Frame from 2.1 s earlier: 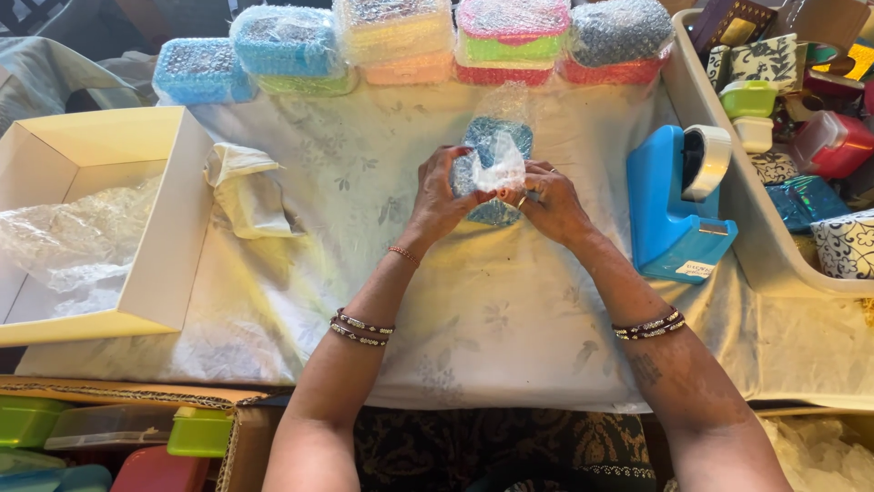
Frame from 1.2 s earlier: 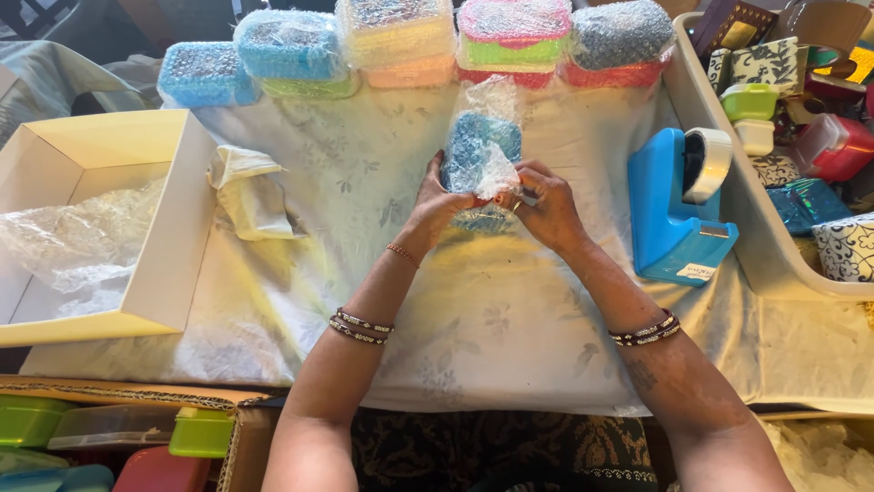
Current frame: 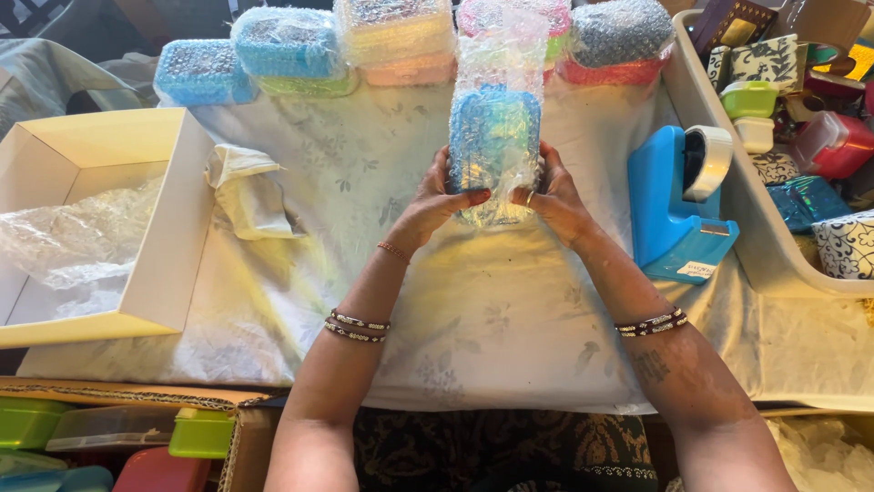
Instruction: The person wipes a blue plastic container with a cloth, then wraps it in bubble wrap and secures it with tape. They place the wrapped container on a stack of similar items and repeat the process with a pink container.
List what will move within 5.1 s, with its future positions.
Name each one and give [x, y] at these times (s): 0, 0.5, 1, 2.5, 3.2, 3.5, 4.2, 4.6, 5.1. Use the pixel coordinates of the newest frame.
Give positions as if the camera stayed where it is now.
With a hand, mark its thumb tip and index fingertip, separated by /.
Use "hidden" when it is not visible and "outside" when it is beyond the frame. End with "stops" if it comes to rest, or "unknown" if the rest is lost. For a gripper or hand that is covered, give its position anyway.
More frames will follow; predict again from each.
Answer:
blue plastic container in bubble wrap: [494, 150] [496, 146] [499, 152] [510, 169] [512, 179] [496, 166] [498, 167] [499, 164] [507, 166]
left hand: [489, 194]/[470, 141] [498, 185]/[466, 140] [502, 179]/[467, 143] [514, 194]/[485, 147] [518, 205]/[493, 155] [501, 184]/[473, 146] [503, 185]/[477, 149] [505, 184]/[480, 149] [513, 184]/[485, 146]
right hand: [508, 192]/[526, 139] [505, 189]/[522, 141] [504, 181]/[528, 142] [533, 163]/[535, 143] [560, 159]/[563, 124] [518, 173]/[546, 127] [528, 164]/[561, 121] [699, 154]/[713, 152] [726, 204]/[747, 192]

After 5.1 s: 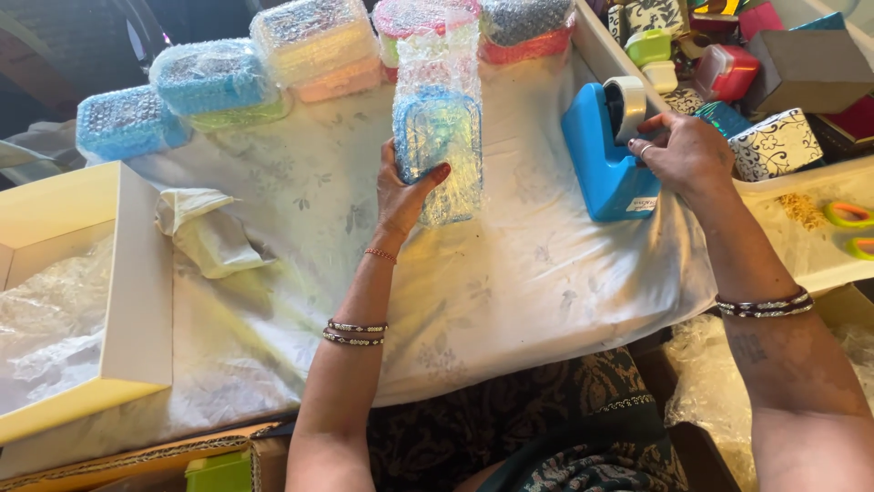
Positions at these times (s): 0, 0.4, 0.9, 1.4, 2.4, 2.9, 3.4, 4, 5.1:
blue plastic container in bubble wrap: [440, 153] [441, 153] [439, 151] [437, 152] [464, 170] [469, 170] [465, 169] stops
strip of clear tape: hidden [637, 141] [651, 153] [658, 180] [679, 214] [504, 226] [462, 184] [470, 179] hidden
left hand: [449, 168]/[415, 139] [450, 170]/[415, 140] [447, 168]/[414, 139] [445, 168]/[412, 139] [463, 184]/[440, 145] [467, 187]/[442, 144] [466, 190]/[441, 143] [474, 201]/[442, 142] [468, 189]/[435, 143]
right hand: [632, 145]/[645, 132] [642, 141]/[653, 121] [681, 163]/[686, 152] [660, 182]/[663, 187] [694, 213]/[706, 212] [513, 225]/[528, 214] [465, 190]/[475, 174] [482, 184]/[479, 177] [493, 148]/[507, 135]

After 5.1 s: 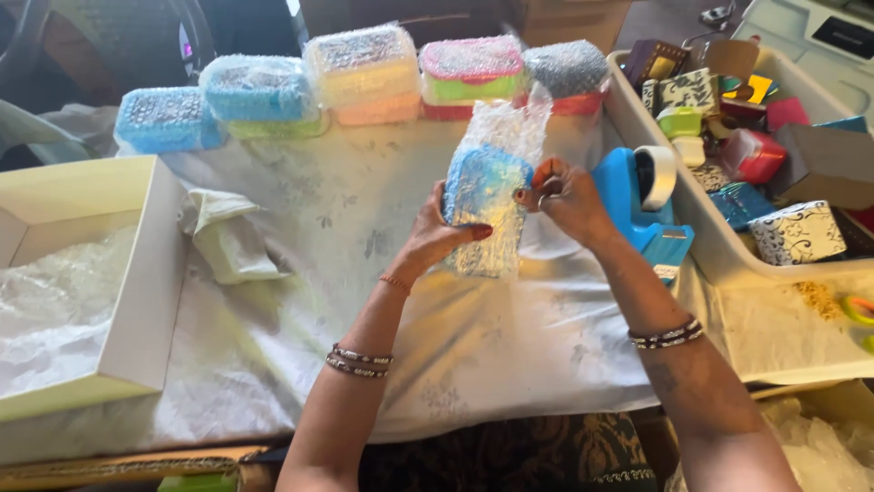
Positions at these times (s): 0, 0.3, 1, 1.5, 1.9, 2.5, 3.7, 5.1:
blue plastic container in bubble wrap: [486, 208] [488, 203] [503, 192] [504, 221] [504, 217] [501, 220] [502, 206] [493, 207]
left hand: [491, 230]/[465, 183] [491, 228]/[463, 184] [472, 208]/[457, 159] [479, 209]/[466, 183] [496, 217]/[490, 197] [506, 227]/[498, 187] [495, 228]/[497, 223] [506, 222]/[472, 160]
right hand: [519, 196]/[534, 185] [546, 176]/[535, 174] [518, 216]/[538, 169] [538, 217]/[544, 174] [524, 226]/[530, 180] [529, 214]/[533, 196] [510, 216]/[511, 209] [510, 219]/[516, 177]

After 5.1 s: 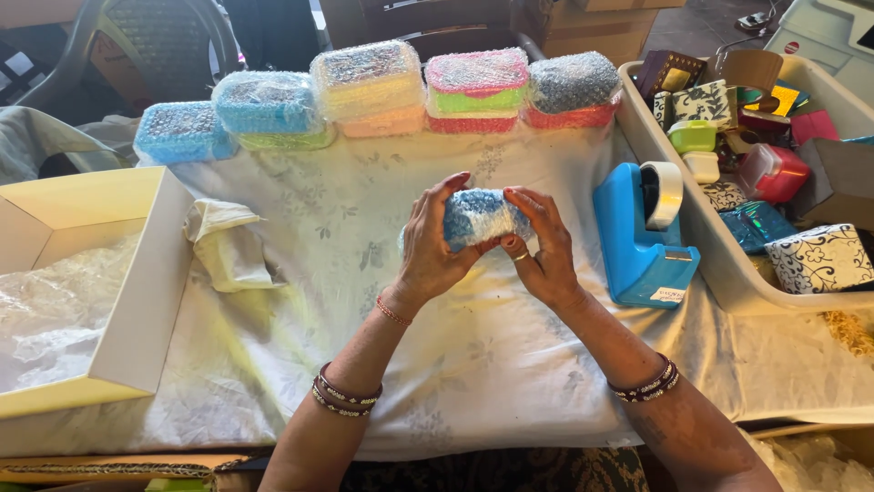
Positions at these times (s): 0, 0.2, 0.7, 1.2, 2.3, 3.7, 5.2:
blue plastic container in bubble wrap: [483, 224] [485, 220] [496, 246] [494, 243] [484, 245] [458, 231] [458, 235]
left hand: [497, 239]/[462, 176] [498, 233]/[458, 171] [507, 237]/[477, 184] [497, 228]/[495, 201] [486, 216]/[476, 183] [459, 210]/[438, 182] [458, 209]/[436, 183]
right hand: [501, 237]/[508, 193] [500, 230]/[514, 186] [520, 230]/[524, 197] [517, 224]/[511, 200] [507, 230]/[494, 224] [617, 210]/[617, 208] [683, 274]/[686, 279]

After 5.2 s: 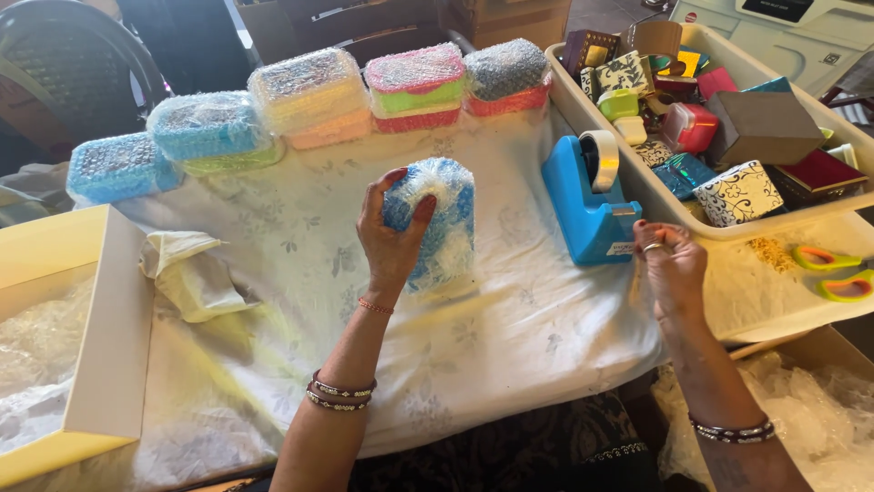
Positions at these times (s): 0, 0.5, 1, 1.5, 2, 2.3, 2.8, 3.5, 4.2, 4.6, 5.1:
blue plastic container in bubble wrap: [434, 223] [436, 225] [447, 223] [440, 226] [441, 220] [447, 219] [448, 217] [422, 216] [424, 208] [404, 206] [390, 201]
strip of clear tape: [630, 212] [635, 238] [587, 249] [449, 202] [463, 198] [464, 197] [460, 204] hidden hidden hidden hidden
left hand: [431, 198]/[405, 176] [433, 199]/[408, 179] [453, 208]/[427, 179] [453, 223]/[434, 185] [462, 225]/[430, 175] [468, 225]/[445, 174] [462, 223]/[449, 182] [423, 201]/[405, 169] [422, 196]/[394, 163] [373, 181]/[355, 166] [341, 185]/[338, 183]
right hand: [640, 230]/[643, 235] [636, 237]/[636, 244] [618, 234]/[602, 242] [479, 183]/[473, 202] [473, 167]/[474, 194] [473, 180]/[479, 206] [473, 197]/[478, 222] [432, 194]/[456, 218] [438, 207]/[455, 211] [465, 185]/[466, 177] [454, 222]/[441, 178]

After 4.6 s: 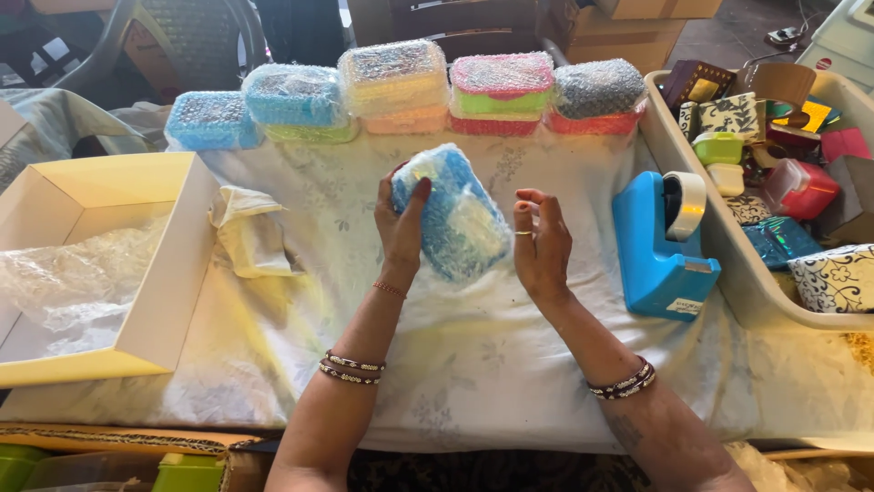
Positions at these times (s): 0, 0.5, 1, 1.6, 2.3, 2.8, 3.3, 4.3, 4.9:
blue plastic container in bubble wrap: [452, 213] [439, 206] [490, 186] [484, 181] [533, 64] [497, 62] stops
left hand: [428, 183]/[414, 164] [397, 180]/[395, 176] [410, 179]/[416, 161] [434, 193]/[428, 189] [487, 251]/[487, 240] [485, 252]/[485, 241] [485, 254]/[486, 243] [453, 237]/[456, 227] [452, 236]/[453, 227]
right hand: [518, 204]/[521, 195] [500, 239]/[495, 193] [541, 195]/[535, 190] [537, 198]/[540, 193] [582, 75]/[588, 89] [542, 54]/[553, 71] [554, 100]/[547, 121] [579, 487]/[573, 425] outside

